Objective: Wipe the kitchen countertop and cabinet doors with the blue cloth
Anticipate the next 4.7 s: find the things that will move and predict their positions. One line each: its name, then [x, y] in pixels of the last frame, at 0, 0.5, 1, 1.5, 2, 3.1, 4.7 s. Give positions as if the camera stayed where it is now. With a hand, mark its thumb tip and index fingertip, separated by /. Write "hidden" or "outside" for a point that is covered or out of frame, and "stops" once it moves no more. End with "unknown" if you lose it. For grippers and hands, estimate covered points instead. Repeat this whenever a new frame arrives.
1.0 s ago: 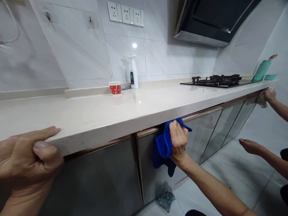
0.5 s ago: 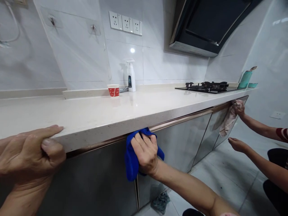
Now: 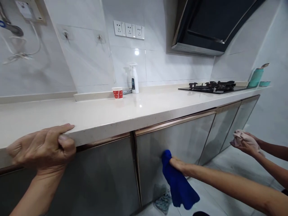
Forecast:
blue cloth: [144, 148] [153, 147] [131, 151] [116, 158] [139, 161] [110, 185] hidden
left hand: [63, 137]/[68, 126] [61, 137]/[69, 127] [65, 139]/[70, 127] [66, 138]/[69, 126] [64, 139]/[70, 129] [69, 139]/[71, 130] unknown

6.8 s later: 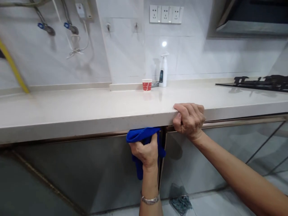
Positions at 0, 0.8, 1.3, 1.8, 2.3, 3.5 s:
blue cloth: [144, 144] [134, 144] [138, 149] [158, 143] [153, 143] [121, 150]
left hand: [152, 130]/[140, 131] [133, 133]/[118, 132] [133, 133]/[126, 135] [157, 127]/[141, 126] [149, 127]/[139, 128] [111, 132]/[107, 143]

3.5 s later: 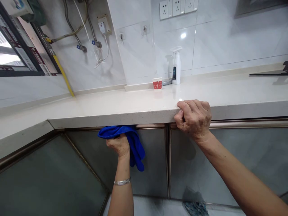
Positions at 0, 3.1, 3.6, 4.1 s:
blue cloth: [128, 141] hidden [118, 125] [117, 125]
right hand: [181, 113]/[176, 106] [165, 142]/[157, 126] [163, 149]/[162, 133] [150, 145]/[164, 131]

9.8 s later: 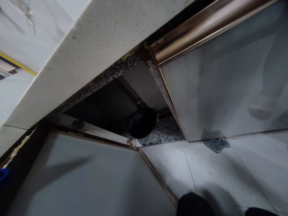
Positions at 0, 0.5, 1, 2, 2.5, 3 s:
blue cloth: hidden hidden hidden [110, 197] outside outside
grey cabinet door with copper trim: hidden hidden [97, 189] [117, 141] [130, 152] [130, 152]

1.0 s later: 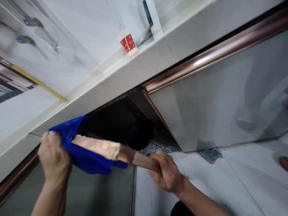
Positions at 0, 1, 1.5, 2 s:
blue cloth: hidden [112, 194] outside outside
grey cabinet door with copper trim: [101, 186] [118, 147] [129, 158] [129, 158]
right hand: [151, 171]/[149, 161] [157, 123]/[165, 124] unknown

